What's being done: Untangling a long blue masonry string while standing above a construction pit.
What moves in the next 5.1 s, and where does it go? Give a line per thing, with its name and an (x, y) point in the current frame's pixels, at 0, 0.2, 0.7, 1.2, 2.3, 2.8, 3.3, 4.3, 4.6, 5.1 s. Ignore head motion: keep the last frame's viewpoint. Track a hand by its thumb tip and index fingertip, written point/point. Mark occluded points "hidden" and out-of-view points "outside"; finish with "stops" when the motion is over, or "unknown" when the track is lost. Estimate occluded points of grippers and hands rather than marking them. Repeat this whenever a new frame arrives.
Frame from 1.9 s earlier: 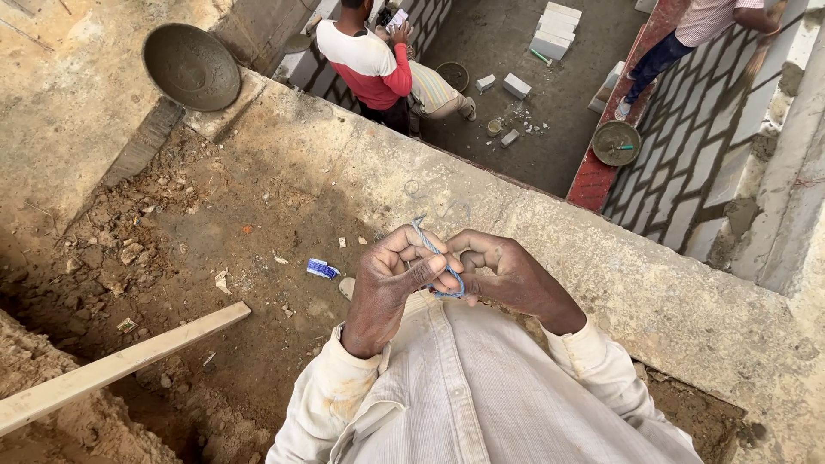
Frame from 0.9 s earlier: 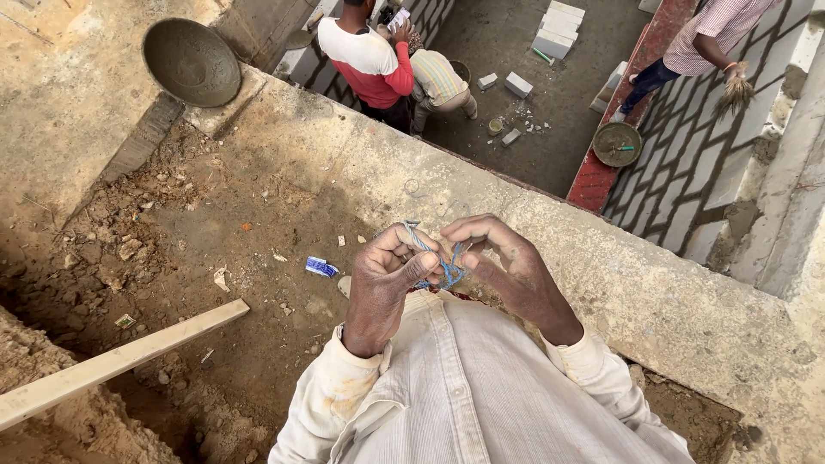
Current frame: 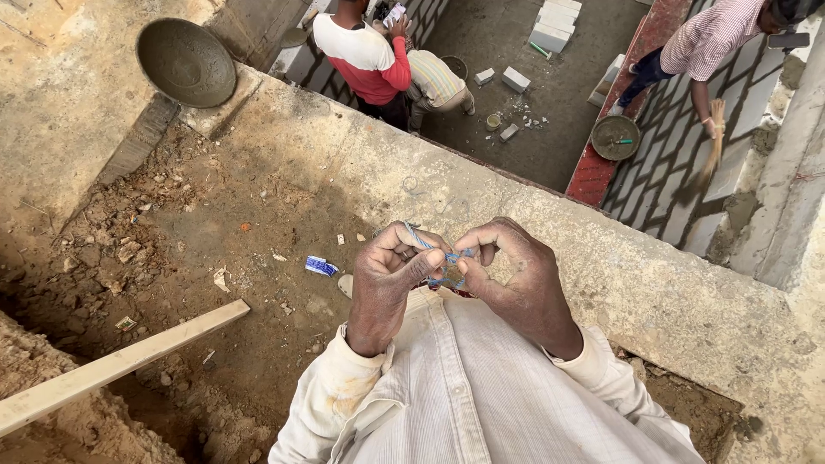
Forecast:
blue masonry string: (446, 258) (444, 257) (439, 253) (444, 267) (433, 257) (431, 262) (430, 258) (432, 267) (438, 274) (429, 267)
left hand: (436, 253)/(430, 248) (436, 252)/(429, 245) (438, 254)/(426, 239) (438, 265)/(426, 241) (417, 257)/(401, 242) (431, 273)/(413, 242) (425, 264)/(401, 233) (424, 261)/(408, 244) (429, 269)/(415, 250) (423, 265)/(411, 244)
right hand: (458, 267)/(461, 248) (457, 266)/(461, 257) (448, 267)/(458, 261) (458, 265)/(453, 270) (471, 263)/(466, 253) (456, 264)/(452, 247) (451, 264)/(459, 264) (446, 255)/(440, 263) (454, 284)/(430, 286) (441, 263)/(440, 260)

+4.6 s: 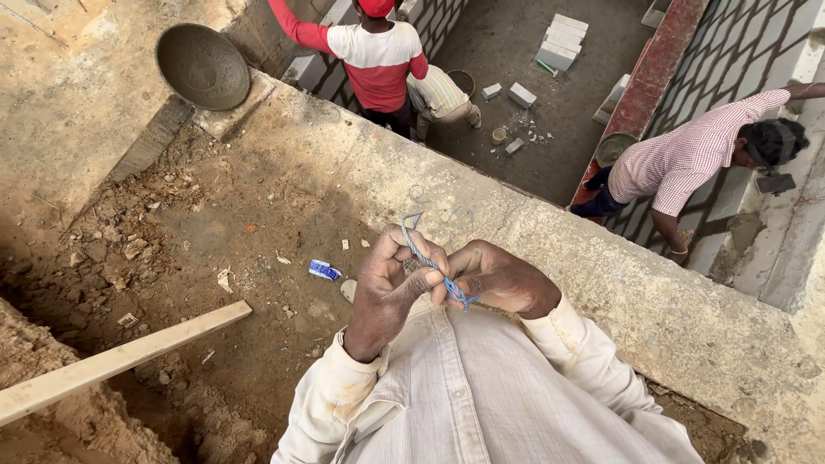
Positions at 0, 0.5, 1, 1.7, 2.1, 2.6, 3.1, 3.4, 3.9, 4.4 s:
blue masonry string: (445, 278) (436, 271) (434, 261) (431, 258) (427, 251) (425, 254) (424, 248) (415, 243) (421, 247) (422, 255)
left hand: (437, 273)/(424, 254) (431, 268)/(420, 248) (428, 261)/(414, 237) (428, 259)/(407, 239) (423, 254)/(405, 236) (414, 258)/(395, 235) (418, 253)/(399, 233) (410, 241)/(390, 232) (424, 255)/(396, 229) (419, 251)/(391, 232)
right hand: (460, 289)/(436, 291) (448, 267)/(447, 265) (451, 261)/(443, 250) (454, 257)/(444, 253) (445, 255)/(445, 244) (464, 252)/(455, 247) (451, 249)/(448, 226) (442, 260)/(446, 253) (443, 262)/(446, 257) (432, 278)/(439, 269)

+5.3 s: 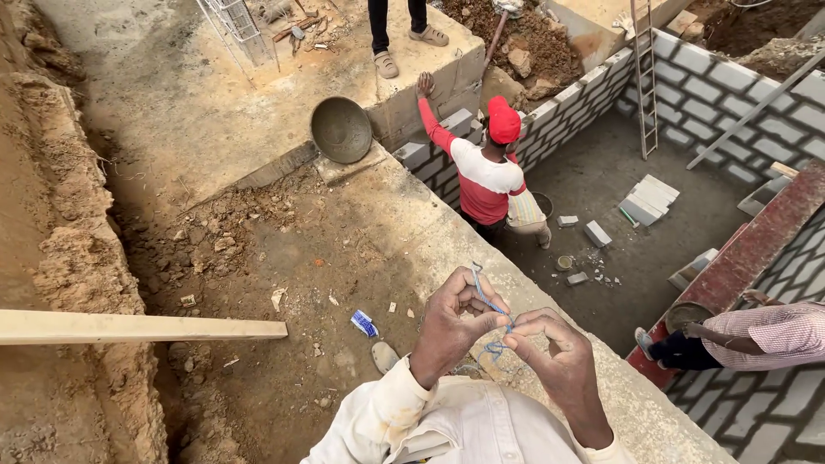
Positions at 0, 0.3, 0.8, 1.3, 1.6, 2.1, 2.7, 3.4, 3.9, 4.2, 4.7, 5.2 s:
blue masonry string: (503, 322) (505, 322) (500, 326) (481, 315) (480, 315) (487, 324) (494, 328) (481, 310) (512, 318) (518, 321) (518, 324) (514, 330)
left hand: (506, 318)/(490, 294) (494, 316)/(484, 298) (492, 325)/(483, 310) (471, 312)/(453, 299) (473, 315)/(453, 301) (475, 329)/(461, 309) (495, 333)/(478, 318) (490, 314)/(468, 307) (487, 305)/(488, 293) (509, 329)/(513, 317) (501, 320)/(509, 330) (502, 335)/(511, 343)
right hand: (508, 343)/(511, 339) (525, 338)/(519, 334) (507, 337)/(521, 335) (499, 343)/(502, 331) (495, 344)/(497, 338) (510, 339)/(516, 297) (505, 337)/(507, 329) (497, 322)/(499, 320) (524, 315)/(526, 322) (525, 322)/(529, 325) (530, 320)/(529, 325) (528, 316)/(526, 320)

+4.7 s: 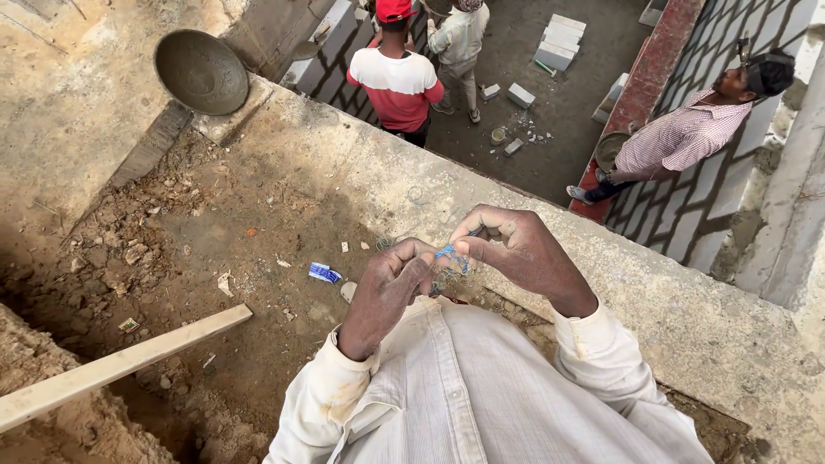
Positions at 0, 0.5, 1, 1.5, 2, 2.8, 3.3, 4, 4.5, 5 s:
blue masonry string: (447, 254) (445, 261) (447, 265) (445, 260) (440, 257) (438, 269) (428, 268) (438, 264) (433, 264) (434, 269)
left hand: (428, 256)/(443, 262) (435, 271)/(447, 275) (438, 265)/(445, 272) (440, 267)/(441, 265) (434, 265)/(446, 265) (434, 272)/(437, 272) (440, 274)/(433, 264) (433, 274)/(432, 269) (423, 269)/(428, 269) (429, 277)/(432, 268)
right hand: (454, 248)/(459, 249) (452, 244)/(455, 246) (450, 244)/(448, 251) (454, 251)/(455, 256) (452, 253)/(446, 240) (442, 252)/(450, 248) (442, 263)/(449, 258) (443, 264)/(446, 256) (441, 276)/(445, 264) (444, 273)/(445, 267)

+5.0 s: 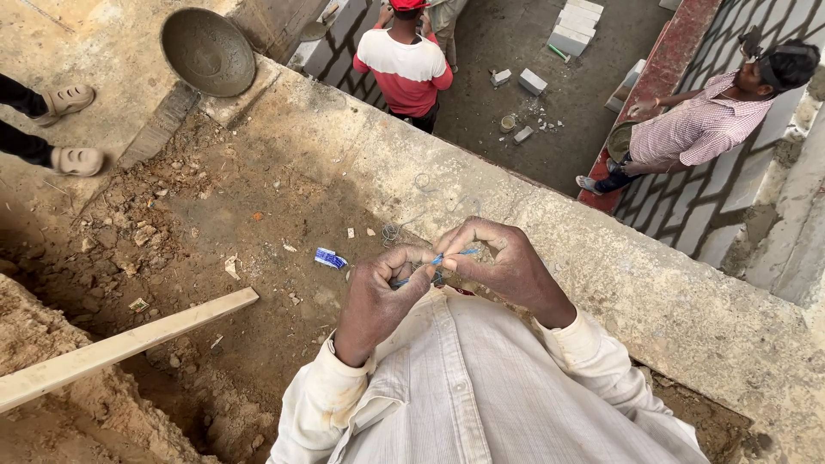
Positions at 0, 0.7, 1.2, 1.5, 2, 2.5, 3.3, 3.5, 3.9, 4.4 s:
right hand: (447, 265)/(449, 260) (453, 255)/(453, 268) (458, 241)/(469, 277) (460, 241)/(477, 278) (448, 252)/(442, 256) (443, 263)/(439, 266) (445, 266)/(445, 257) (442, 269)/(445, 258) (439, 277)/(442, 265) (452, 269)/(455, 262)

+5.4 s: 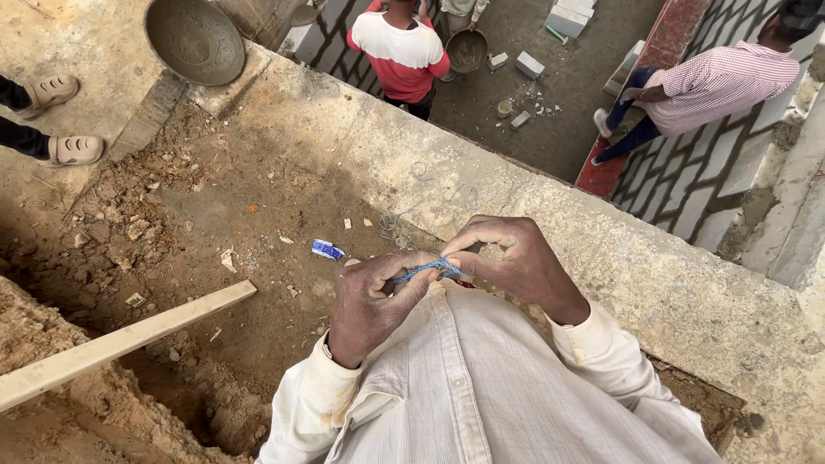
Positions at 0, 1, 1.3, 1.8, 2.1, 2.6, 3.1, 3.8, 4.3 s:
blue masonry string: (438, 267) (432, 257) (436, 252) (440, 267) (442, 269) (437, 271) (434, 272) (426, 279) (435, 277)
left hand: (432, 274)/(433, 255) (421, 260)/(429, 258) (429, 265)/(432, 260) (434, 274)/(435, 264) (434, 277)/(435, 264) (434, 274)/(433, 261) (438, 276)/(438, 269) (431, 285)/(432, 280) (439, 281)/(440, 277)
right hand: (450, 264)/(448, 256) (437, 271)/(446, 261) (445, 268)/(451, 255) (451, 274)/(455, 255) (451, 271)/(455, 260) (444, 272)/(451, 267) (448, 267)/(449, 257) (449, 280)/(444, 270) (457, 279)/(455, 273)

